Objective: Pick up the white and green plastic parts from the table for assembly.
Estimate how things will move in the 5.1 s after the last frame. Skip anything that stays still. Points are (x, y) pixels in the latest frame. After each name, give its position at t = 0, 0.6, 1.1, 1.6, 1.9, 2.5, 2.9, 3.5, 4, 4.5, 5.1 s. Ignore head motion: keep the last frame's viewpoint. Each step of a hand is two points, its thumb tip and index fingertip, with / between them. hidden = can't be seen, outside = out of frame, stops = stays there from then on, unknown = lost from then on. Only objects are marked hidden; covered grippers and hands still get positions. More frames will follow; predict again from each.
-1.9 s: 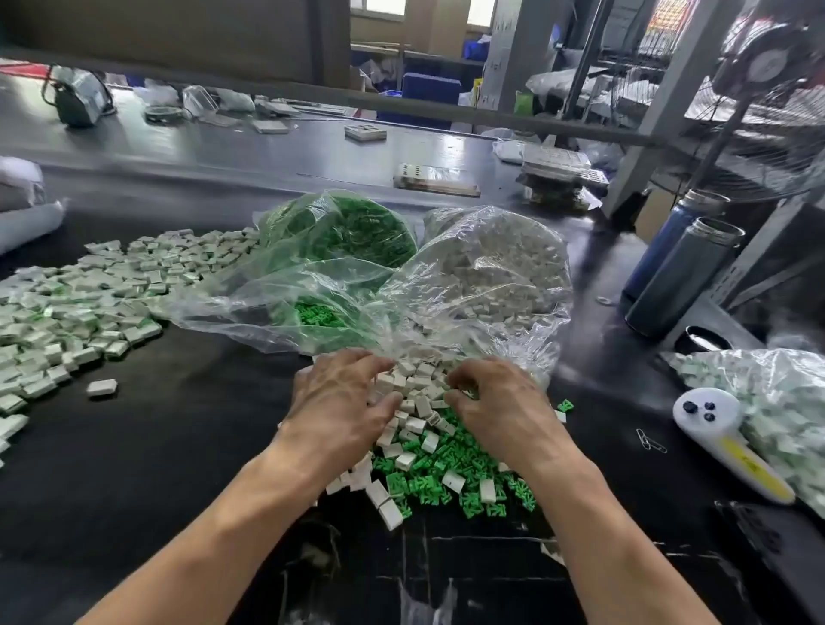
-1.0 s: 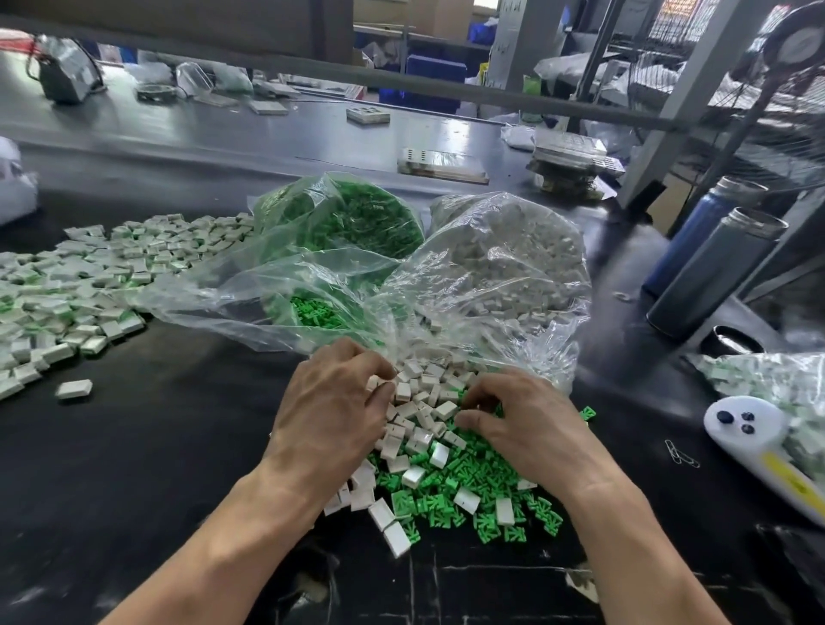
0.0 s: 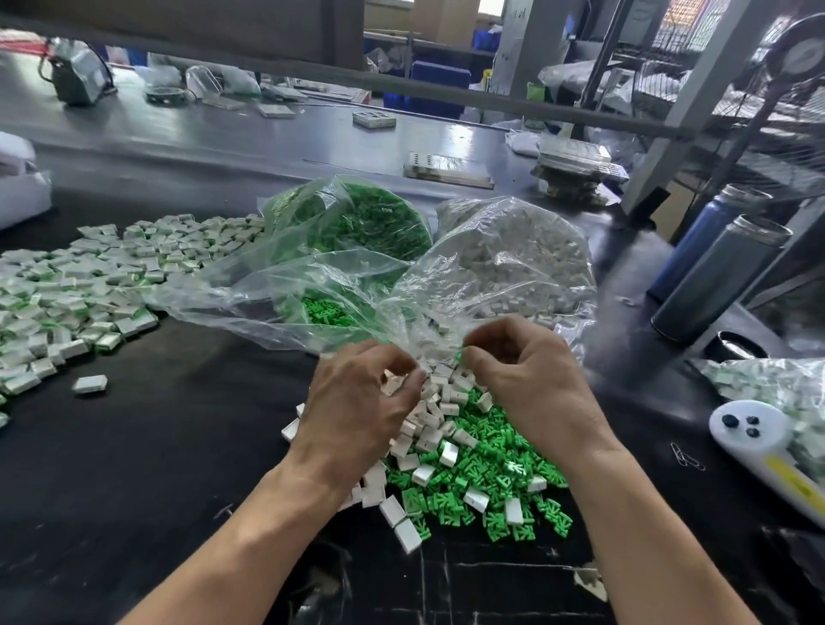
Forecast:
white plastic housing: (393, 383) (434, 362) (433, 366) (431, 365) (430, 371) (431, 369) (427, 374) (429, 372) (422, 377) (431, 369) (447, 371)
green plastic clip: (462, 356) (453, 361) (443, 359) (440, 362) (434, 366) (436, 367) (433, 371) (435, 368) (425, 374) (442, 366) (456, 369)
left hand: (427, 374)/(419, 371) (432, 363)/(429, 357) (439, 386)/(434, 356) (435, 376)/(428, 368) (430, 374)/(440, 363) (430, 380)/(432, 362) (424, 382)/(429, 367) (430, 378)/(432, 367) (423, 379)/(429, 371) (435, 373)/(436, 365) (453, 376)/(456, 364)
right hand: (461, 350)/(464, 344) (455, 366)/(455, 357) (443, 374)/(442, 358) (445, 374)/(439, 356) (438, 379)/(438, 363) (440, 377)/(444, 362) (438, 378)/(436, 368) (441, 371)/(441, 366) (431, 382)/(427, 372) (465, 343)/(410, 398) (466, 331)/(406, 369)

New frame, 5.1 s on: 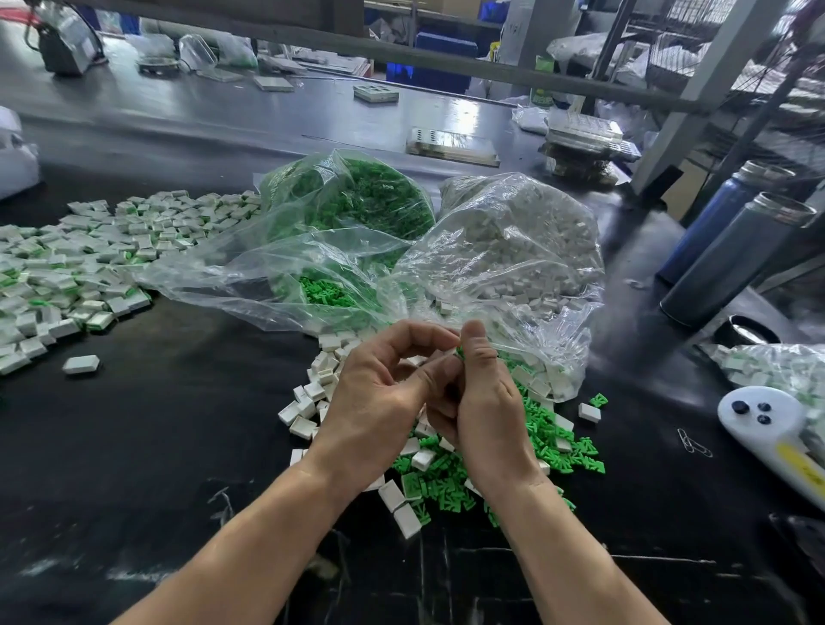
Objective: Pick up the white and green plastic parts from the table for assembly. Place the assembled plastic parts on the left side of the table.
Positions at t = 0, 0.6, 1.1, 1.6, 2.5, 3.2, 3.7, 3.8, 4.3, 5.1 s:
white plastic housing: (450, 353) (450, 354) (448, 358) (442, 354) hidden (250, 355) stops
green plastic clip: (459, 352) (458, 352) (455, 355) (451, 351) hidden (262, 353) stops
left hand: (455, 358)/(459, 346) (459, 361)/(459, 352) (456, 362)/(456, 355) (448, 359)/(447, 348) (275, 324)/(266, 337) (395, 433)/(406, 419) (412, 421)/(411, 404) (415, 416)/(413, 397) (424, 366)/(423, 347) (428, 359)/(428, 346)
right hand: (470, 312)/(406, 351) (471, 322)/(403, 359) (470, 326)/(401, 350) (481, 320)/(413, 360) (460, 363)/(460, 383) (471, 410)/(468, 398) (469, 384)/(468, 384) (474, 373)/(470, 373) (445, 372)/(442, 346) (443, 362)/(438, 336)

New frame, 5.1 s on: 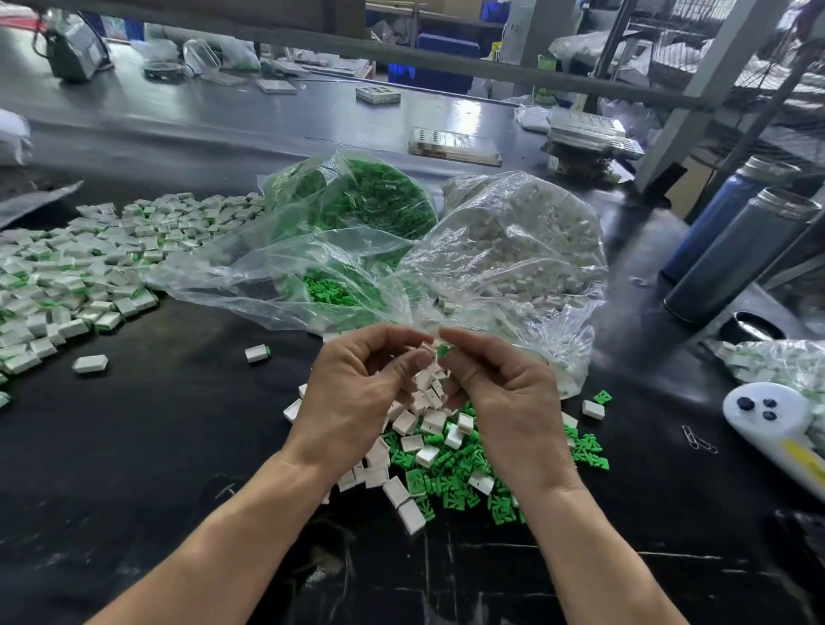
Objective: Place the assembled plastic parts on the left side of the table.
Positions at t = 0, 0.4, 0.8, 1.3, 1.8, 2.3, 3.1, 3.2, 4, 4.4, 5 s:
white plastic housing: (429, 349) (432, 348) (428, 355) (430, 358) (429, 360) (427, 371) (426, 366) (426, 366) (458, 361) stops
green plastic clip: (442, 349) (443, 347) (437, 353) (438, 358) (436, 359) (435, 361) (434, 364) (434, 366) (470, 360) stops
left hand: (431, 357)/(431, 344) (432, 357)/(429, 346) (436, 361)/(434, 348) (428, 367)/(436, 352) (429, 367)/(431, 358) (421, 378)/(430, 369) (424, 374)/(428, 369) (424, 374)/(425, 369) (465, 370)/(466, 359) (473, 370)/(473, 364) (470, 369)/(473, 362)
right hand: (446, 359)/(441, 333) (449, 359)/(452, 346) (441, 365)/(441, 352) (442, 364)/(445, 346) (436, 369)/(436, 360) (432, 380)/(430, 369) (435, 374)/(432, 368) (434, 377)/(432, 369) (474, 322)/(432, 385) (482, 331)/(422, 339) (484, 333)/(424, 332)

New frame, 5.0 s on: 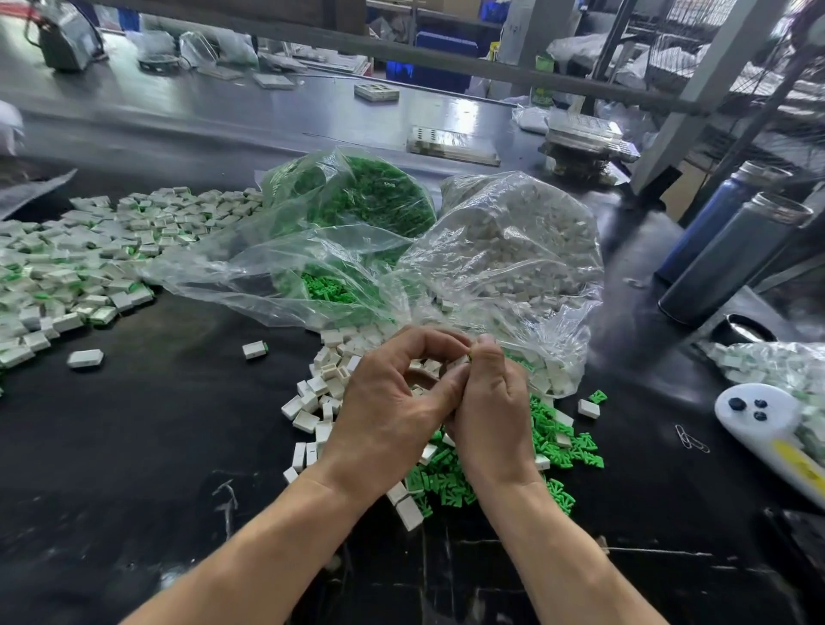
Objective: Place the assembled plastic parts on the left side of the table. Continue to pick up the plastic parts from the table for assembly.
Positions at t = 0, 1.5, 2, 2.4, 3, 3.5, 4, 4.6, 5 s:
white plastic housing: (460, 362) hidden hidden (263, 353) stops
green plastic clip: hidden hidden hidden hidden hidden (463, 356) (460, 352) (457, 340) (443, 348)
left hand: (469, 367)/(472, 360) (275, 340)/(271, 348) (343, 337)/(341, 336) (439, 403)/(424, 383) (435, 387)/(419, 377) (443, 365)/(418, 359) (435, 374)/(428, 351) (429, 354)/(432, 344) (436, 365)/(432, 340)
right hand: (483, 331)/(425, 330) (465, 347)/(463, 361) (470, 358)/(470, 369) (476, 389)/(479, 394) (451, 384)/(462, 391) (465, 363)/(461, 342) (468, 347)/(469, 341) (464, 349)/(458, 338) (451, 351)/(448, 359)

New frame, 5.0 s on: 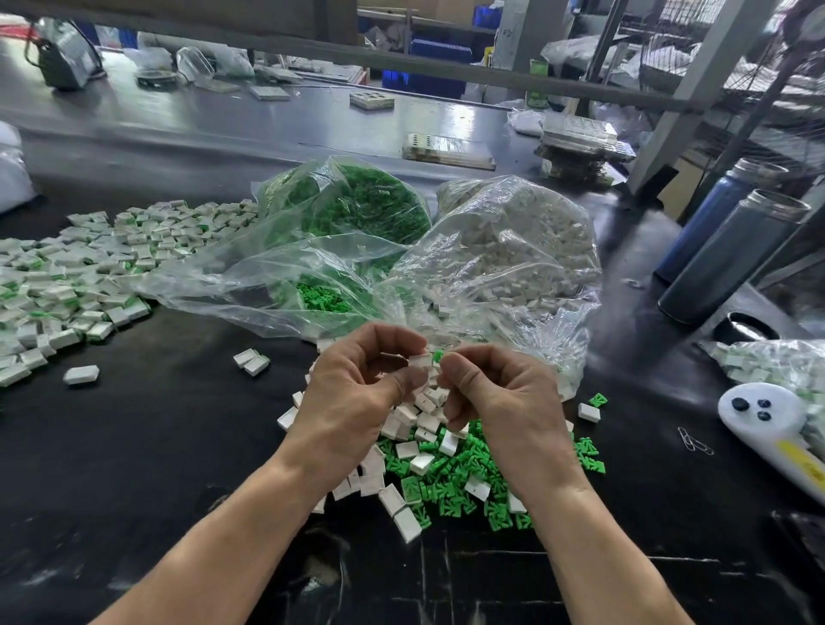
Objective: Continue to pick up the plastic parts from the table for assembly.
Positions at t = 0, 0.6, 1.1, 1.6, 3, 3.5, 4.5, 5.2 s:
green plastic clip: (437, 356) (426, 377) (439, 363) hidden (430, 370) (431, 369) (434, 369) (443, 354)
left hand: (430, 373)/(425, 348) (414, 373)/(431, 347) (419, 374)/(430, 335) (424, 380)/(436, 345) (417, 385)/(423, 377) (417, 382)/(423, 376) (423, 378)/(427, 377) (433, 361)/(436, 352)
right hand: (446, 359)/(442, 366) (431, 376)/(429, 392) (447, 361)/(440, 378) (438, 368)/(434, 387) (434, 380)/(432, 380) (432, 383)/(429, 382) (443, 374)/(435, 375) (472, 330)/(429, 375)

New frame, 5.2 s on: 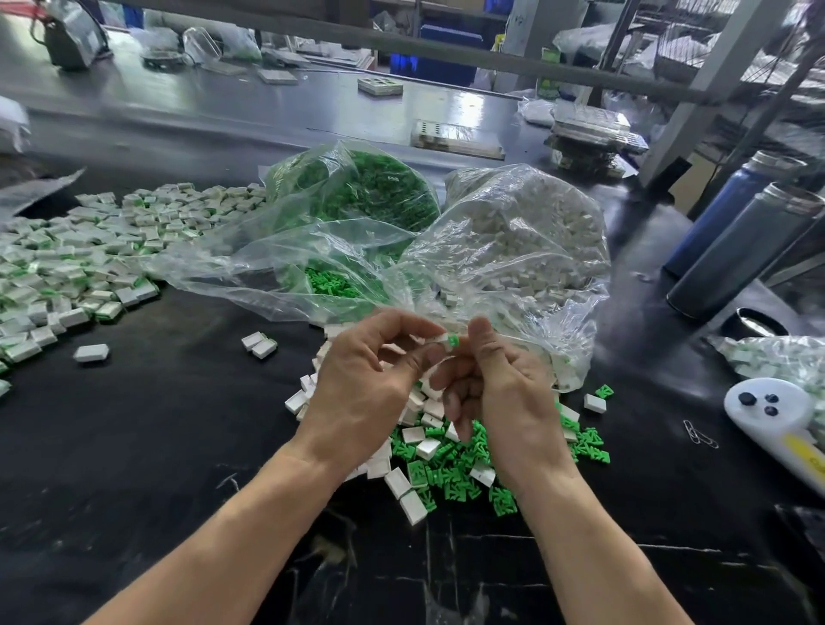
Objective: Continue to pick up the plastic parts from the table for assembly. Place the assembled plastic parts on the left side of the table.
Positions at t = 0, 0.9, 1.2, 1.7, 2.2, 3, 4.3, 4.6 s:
white plastic housing: (440, 340) (464, 359) (460, 360) (445, 340) (386, 332) hidden (283, 331) (283, 331)
green plastic clip: (452, 340) (474, 355) (471, 356) (456, 338) hidden hidden (295, 331) (295, 331)
left hand: (441, 347)/(445, 338) (472, 373)/(473, 364) (470, 369)/(471, 363) (455, 349)/(452, 339) (397, 344)/(400, 328) (279, 317)/(270, 320) (459, 392)/(456, 372) (449, 367)/(443, 350)
right hand: (482, 317)/(437, 361) (480, 331)/(431, 357) (484, 331)/(427, 333) (486, 311)/(447, 356) (461, 335)/(454, 348) (474, 349)/(475, 362) (464, 380)/(473, 384) (450, 377)/(471, 385)

